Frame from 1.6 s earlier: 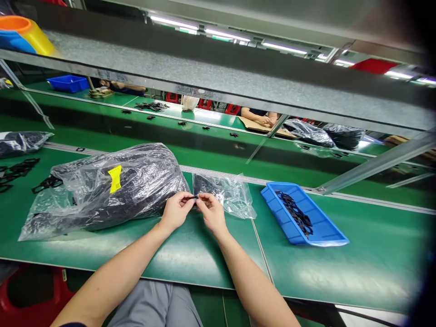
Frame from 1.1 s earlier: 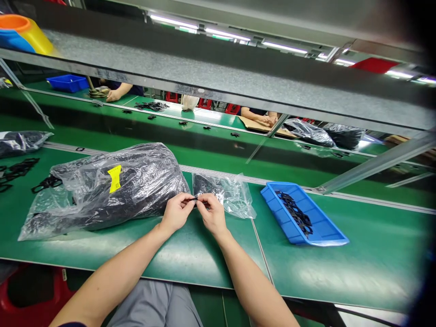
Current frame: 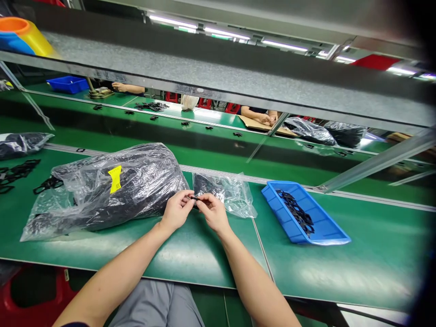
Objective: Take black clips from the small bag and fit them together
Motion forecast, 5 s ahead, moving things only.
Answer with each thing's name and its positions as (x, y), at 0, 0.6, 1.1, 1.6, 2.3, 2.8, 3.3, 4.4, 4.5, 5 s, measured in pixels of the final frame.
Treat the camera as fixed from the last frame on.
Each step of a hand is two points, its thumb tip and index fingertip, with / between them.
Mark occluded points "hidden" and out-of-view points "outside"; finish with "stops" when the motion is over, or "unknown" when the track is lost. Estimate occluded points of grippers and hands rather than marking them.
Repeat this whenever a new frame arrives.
black plastic buckle clip: (195, 197) (195, 200) (195, 200) (195, 200) (194, 201) (194, 201) (196, 199) (196, 200) (197, 200) (277, 183)
right hand: (198, 202)/(197, 199) (198, 202)/(196, 198) (199, 202)/(196, 199) (199, 202)/(195, 199) (198, 203)/(194, 200) (198, 203)/(194, 201) (198, 200)/(197, 197) (200, 201)/(200, 197) (199, 202)/(201, 199) (274, 184)/(272, 187)

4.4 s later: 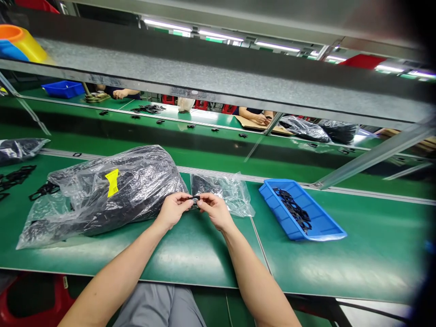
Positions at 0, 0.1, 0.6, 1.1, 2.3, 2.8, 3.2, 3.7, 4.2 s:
black plastic buckle clip: (195, 201) (196, 201) (274, 182) hidden hidden hidden hidden hidden hidden
right hand: (198, 202)/(198, 198) (198, 203)/(199, 200) (271, 183)/(269, 186) (252, 185)/(251, 186) (218, 192)/(215, 192) (229, 187)/(224, 186) (200, 198)/(197, 194) (198, 196)/(199, 196) (196, 200)/(196, 199)

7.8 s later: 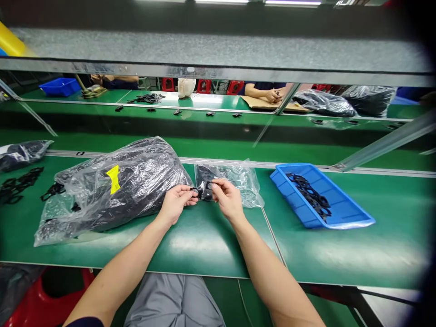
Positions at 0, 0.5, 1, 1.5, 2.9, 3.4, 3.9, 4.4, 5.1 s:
right hand: (211, 185)/(210, 183) (202, 196)/(195, 194) (204, 194)/(196, 189) (199, 193)/(201, 195) (201, 191)/(201, 190) (201, 192)/(203, 194) (202, 192)/(204, 195) (199, 194)/(202, 196) (206, 189)/(208, 192)

